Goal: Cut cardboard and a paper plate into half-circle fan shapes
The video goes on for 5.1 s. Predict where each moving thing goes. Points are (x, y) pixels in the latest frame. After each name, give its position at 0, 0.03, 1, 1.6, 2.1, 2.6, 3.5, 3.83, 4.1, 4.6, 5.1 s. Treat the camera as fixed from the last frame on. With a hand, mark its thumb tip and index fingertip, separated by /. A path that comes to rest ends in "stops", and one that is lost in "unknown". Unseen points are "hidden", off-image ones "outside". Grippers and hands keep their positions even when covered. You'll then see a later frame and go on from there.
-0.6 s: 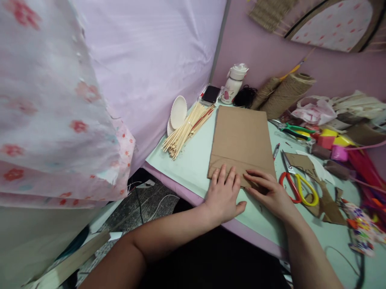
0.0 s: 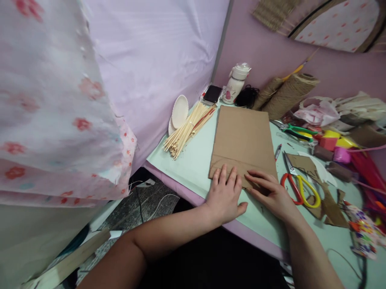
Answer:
right hand: (248, 187)/(244, 176) (248, 187)/(244, 176) (248, 188)/(243, 176) (251, 184)/(246, 174) (267, 180)/(257, 173) (257, 186)/(253, 178) (260, 188)/(254, 177) (260, 187)/(254, 178) (261, 189)/(253, 178) (260, 186)/(252, 177) (257, 188)/(252, 178)

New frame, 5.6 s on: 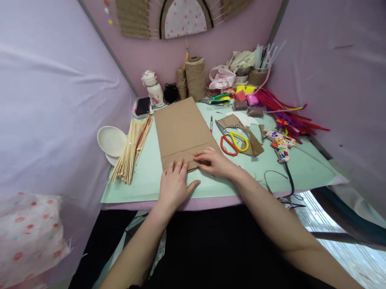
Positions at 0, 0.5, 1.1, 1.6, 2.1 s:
left hand: (197, 179)/(188, 161) (181, 168)/(186, 162) (182, 167)/(187, 165) (180, 167)/(184, 167) (176, 167)/(178, 172)
right hand: (199, 165)/(192, 162) (198, 165)/(193, 162) (197, 165)/(192, 162) (197, 166)/(191, 162) (210, 123)/(208, 126)

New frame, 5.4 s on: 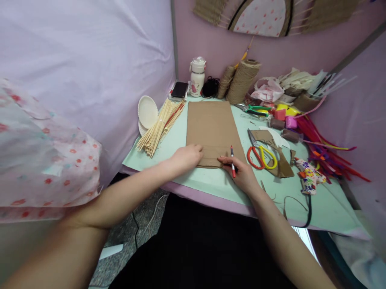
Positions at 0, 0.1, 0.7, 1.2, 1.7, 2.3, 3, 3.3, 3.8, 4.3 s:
left hand: (199, 157)/(199, 159) (199, 159)/(199, 160) (216, 177)/(202, 158) (216, 176)/(202, 158) unknown

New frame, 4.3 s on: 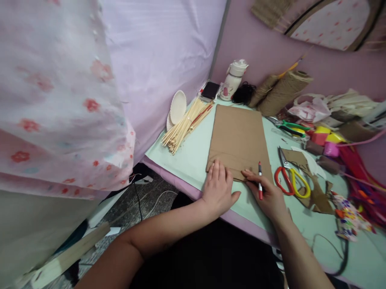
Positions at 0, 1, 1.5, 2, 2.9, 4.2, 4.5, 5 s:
red and grey pen: (260, 181) (268, 179) (264, 180) (274, 169) (212, 148) (213, 146) stops
left hand: (239, 191)/(228, 168) (242, 188)/(236, 166) (245, 191)/(236, 165) (248, 195)/(234, 165) (246, 197)/(233, 164) stops
right hand: (247, 182)/(245, 179) (256, 180)/(252, 176) (252, 181)/(250, 178) (261, 166)/(252, 157) (205, 146)/(209, 153) (207, 144)/(211, 152) (208, 143)/(212, 150) (209, 143)/(212, 149)

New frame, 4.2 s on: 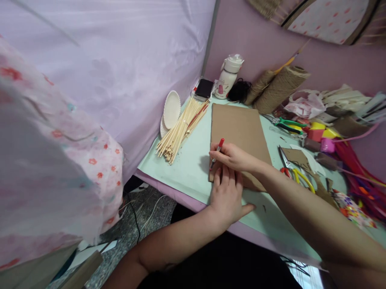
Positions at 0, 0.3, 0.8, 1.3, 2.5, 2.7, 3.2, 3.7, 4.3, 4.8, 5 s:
red and grey pen: (217, 154) (218, 152) (219, 152) (222, 150) (244, 145) (247, 146) (257, 147) (255, 151) (244, 144) (244, 147) (248, 148)
right hand: (209, 153)/(214, 160) (210, 151)/(215, 159) (212, 151)/(215, 157) (215, 148)/(218, 156) (236, 143)/(237, 150) (241, 144)/(240, 151) (252, 146)/(248, 150) (254, 146)/(247, 150) (236, 144)/(236, 147) (235, 148)/(235, 150) (238, 148)/(237, 151)

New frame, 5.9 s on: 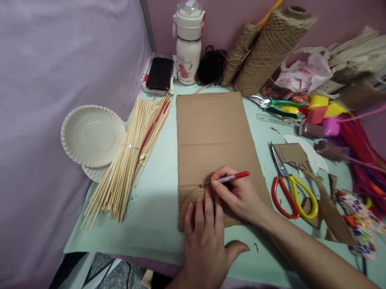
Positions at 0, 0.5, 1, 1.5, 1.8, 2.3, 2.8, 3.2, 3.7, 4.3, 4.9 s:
red and grey pen: (225, 179) (225, 177) (225, 178) (231, 178) (237, 178) (242, 183) (247, 185) (250, 189) (265, 204) (264, 208) (292, 238)
left hand: (250, 245)/(218, 198) (249, 244)/(218, 198) (248, 241)/(218, 197) (248, 241)/(218, 197) (249, 241)/(218, 198) (248, 238)/(218, 197) (246, 236)/(218, 198) (243, 234)/(219, 196) stops
right hand: (213, 181)/(212, 184) (213, 180)/(213, 184) (215, 179)/(214, 183) (220, 180)/(220, 184) (225, 179)/(225, 183) (229, 183)/(229, 186) (233, 186)/(233, 190) (237, 188)/(236, 190) (250, 200)/(248, 203) (249, 205)/(246, 203) (269, 228)/(266, 227)

